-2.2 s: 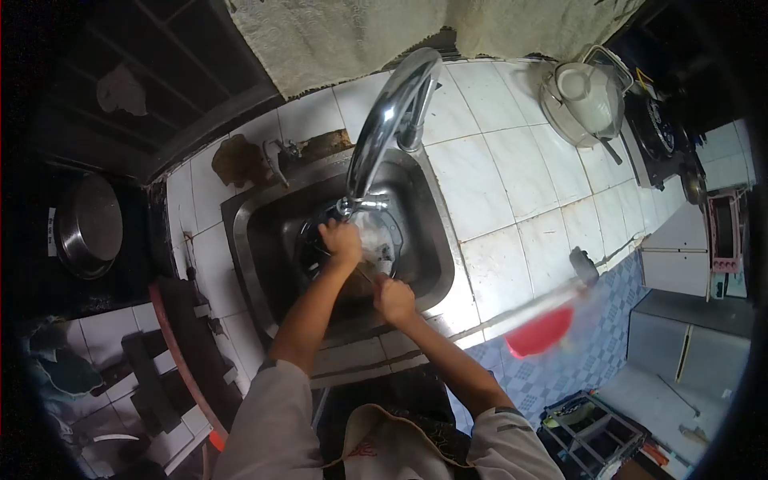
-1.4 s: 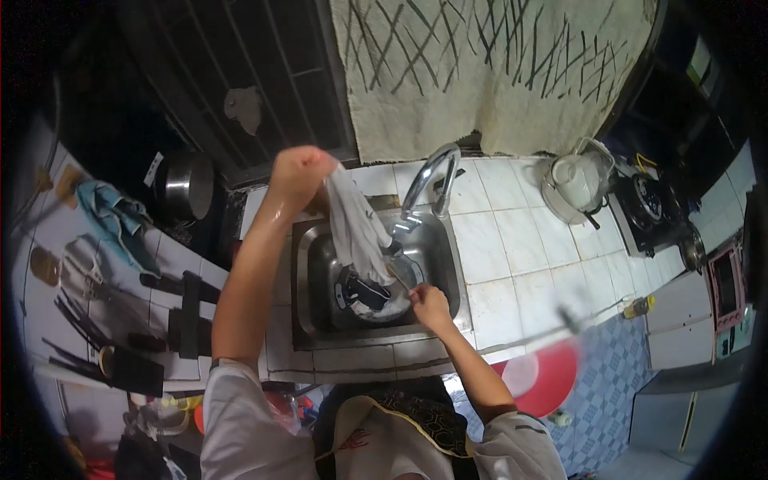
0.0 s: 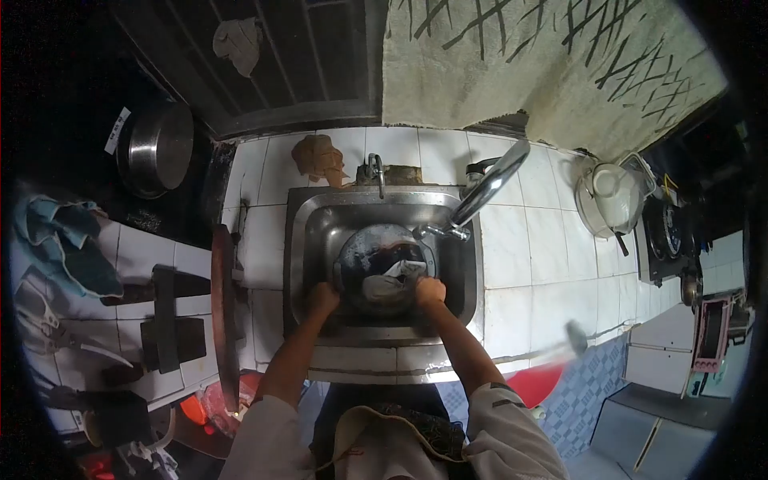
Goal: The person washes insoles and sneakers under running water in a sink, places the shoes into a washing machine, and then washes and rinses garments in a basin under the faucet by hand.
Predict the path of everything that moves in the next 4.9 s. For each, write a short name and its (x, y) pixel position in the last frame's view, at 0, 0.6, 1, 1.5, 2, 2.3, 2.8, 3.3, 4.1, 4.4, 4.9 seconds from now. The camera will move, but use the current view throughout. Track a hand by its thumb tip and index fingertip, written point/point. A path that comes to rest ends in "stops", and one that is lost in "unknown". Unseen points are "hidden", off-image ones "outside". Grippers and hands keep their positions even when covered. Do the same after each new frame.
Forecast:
clear round wash basin: (382, 270) (389, 267) (396, 267) (398, 267) (396, 267) (383, 271) (382, 268) (361, 265) (273, 201) (254, 191) (236, 169)
left hand: (337, 290)/(333, 293) (339, 275)/(338, 277) (346, 278)/(343, 280) (346, 277)/(347, 280) (352, 276)/(349, 280) (334, 280)/(337, 282) (336, 277)/(333, 278) (313, 289)/(312, 289) (259, 255)/(256, 252) (263, 238)/(259, 238) (249, 213)/(252, 216)
right hand: (419, 280)/(422, 287) (428, 286)/(428, 292) (422, 287)/(421, 290) (423, 287)/(422, 289) (422, 285)/(422, 289) (445, 267)/(448, 268) (428, 252)/(425, 254) (412, 241)/(414, 247) (279, 145)/(283, 143) (247, 140)/(251, 140) (260, 138)/(268, 134)

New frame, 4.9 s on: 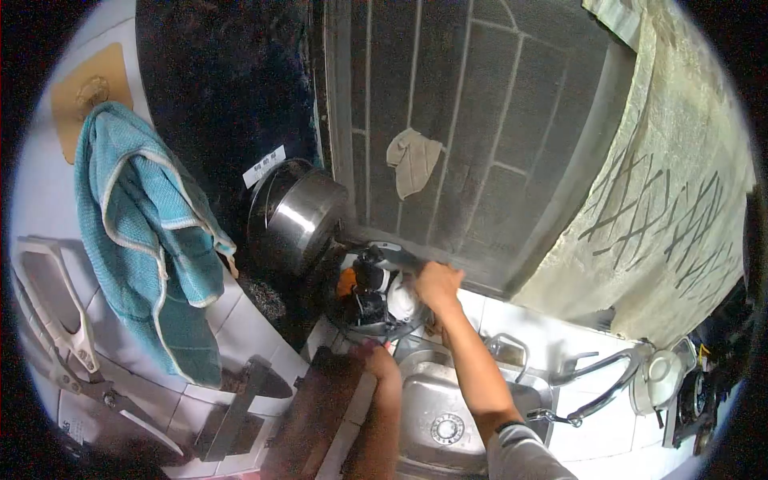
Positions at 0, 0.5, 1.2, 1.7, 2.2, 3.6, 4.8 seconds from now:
left hand: (362, 341)/(358, 342) (363, 343)/(362, 340) (482, 410)/(480, 405) (505, 408)/(505, 403) (500, 399)/(506, 404) (501, 406)/(503, 409) (464, 469)/(460, 457)
right hand: (418, 279)/(423, 278) (403, 322)/(405, 322) (584, 368)/(582, 367) (549, 393)/(542, 391) (479, 397)/(475, 394) (493, 400)/(492, 397) (593, 364)/(596, 355)

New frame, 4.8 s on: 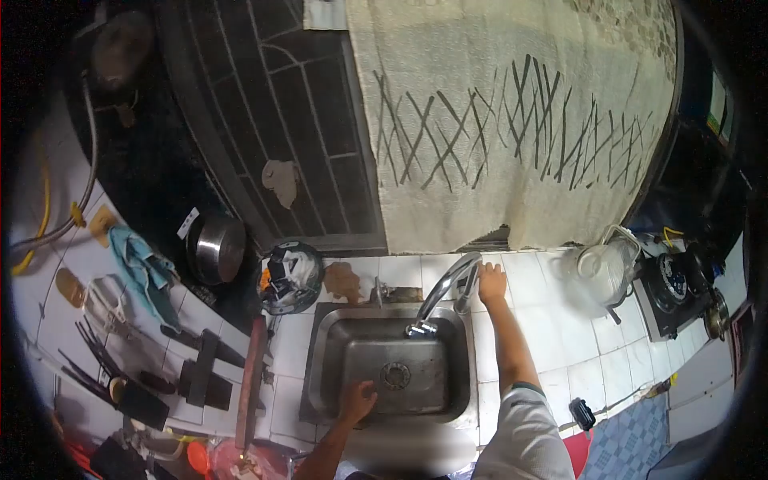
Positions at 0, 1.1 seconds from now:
chrome faucet lever handle: (469, 274) (455, 331)
left hand: (376, 394)/(370, 384) outside
right hand: (479, 280)/(480, 271) outside

